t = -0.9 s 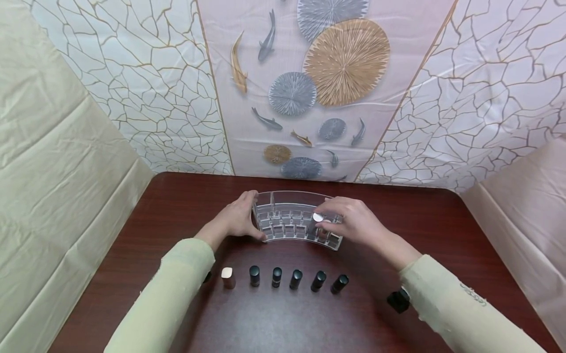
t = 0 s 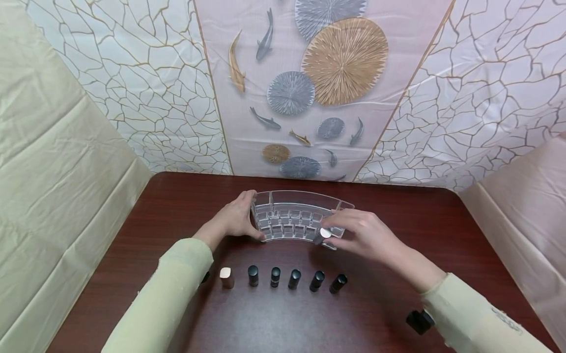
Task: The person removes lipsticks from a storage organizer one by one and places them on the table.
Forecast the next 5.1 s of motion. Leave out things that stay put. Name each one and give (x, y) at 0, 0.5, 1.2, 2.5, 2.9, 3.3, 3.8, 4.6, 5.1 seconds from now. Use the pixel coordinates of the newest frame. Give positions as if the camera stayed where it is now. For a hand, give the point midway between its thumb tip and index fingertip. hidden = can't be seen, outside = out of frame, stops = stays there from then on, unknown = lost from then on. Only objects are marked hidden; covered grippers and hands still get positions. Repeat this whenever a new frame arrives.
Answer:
dark lipstick with round silver-white top: (322, 236) (337, 244) (356, 255) (358, 281) stops
right hand: (330, 233) (344, 239) (365, 249) (365, 276) (364, 277) (363, 277) (359, 249) (337, 222) (331, 221)

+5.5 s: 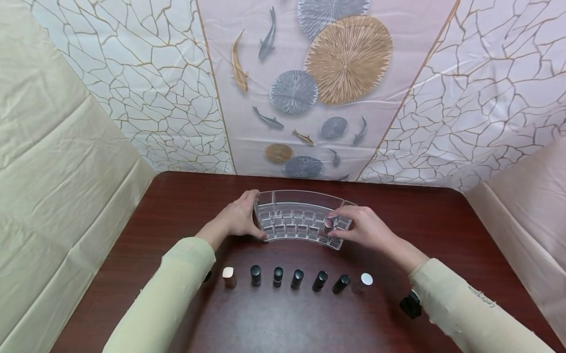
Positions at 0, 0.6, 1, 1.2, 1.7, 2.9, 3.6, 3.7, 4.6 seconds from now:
reddish-brown lipstick with clear shiny cap: (326, 228) (326, 229) (327, 229) (327, 228) (337, 227) (375, 245) (387, 264) (388, 268) (386, 284)
right hand: (333, 225) (332, 225) (332, 225) (334, 222) (345, 222) (384, 240) (396, 260) (396, 264) (391, 279)

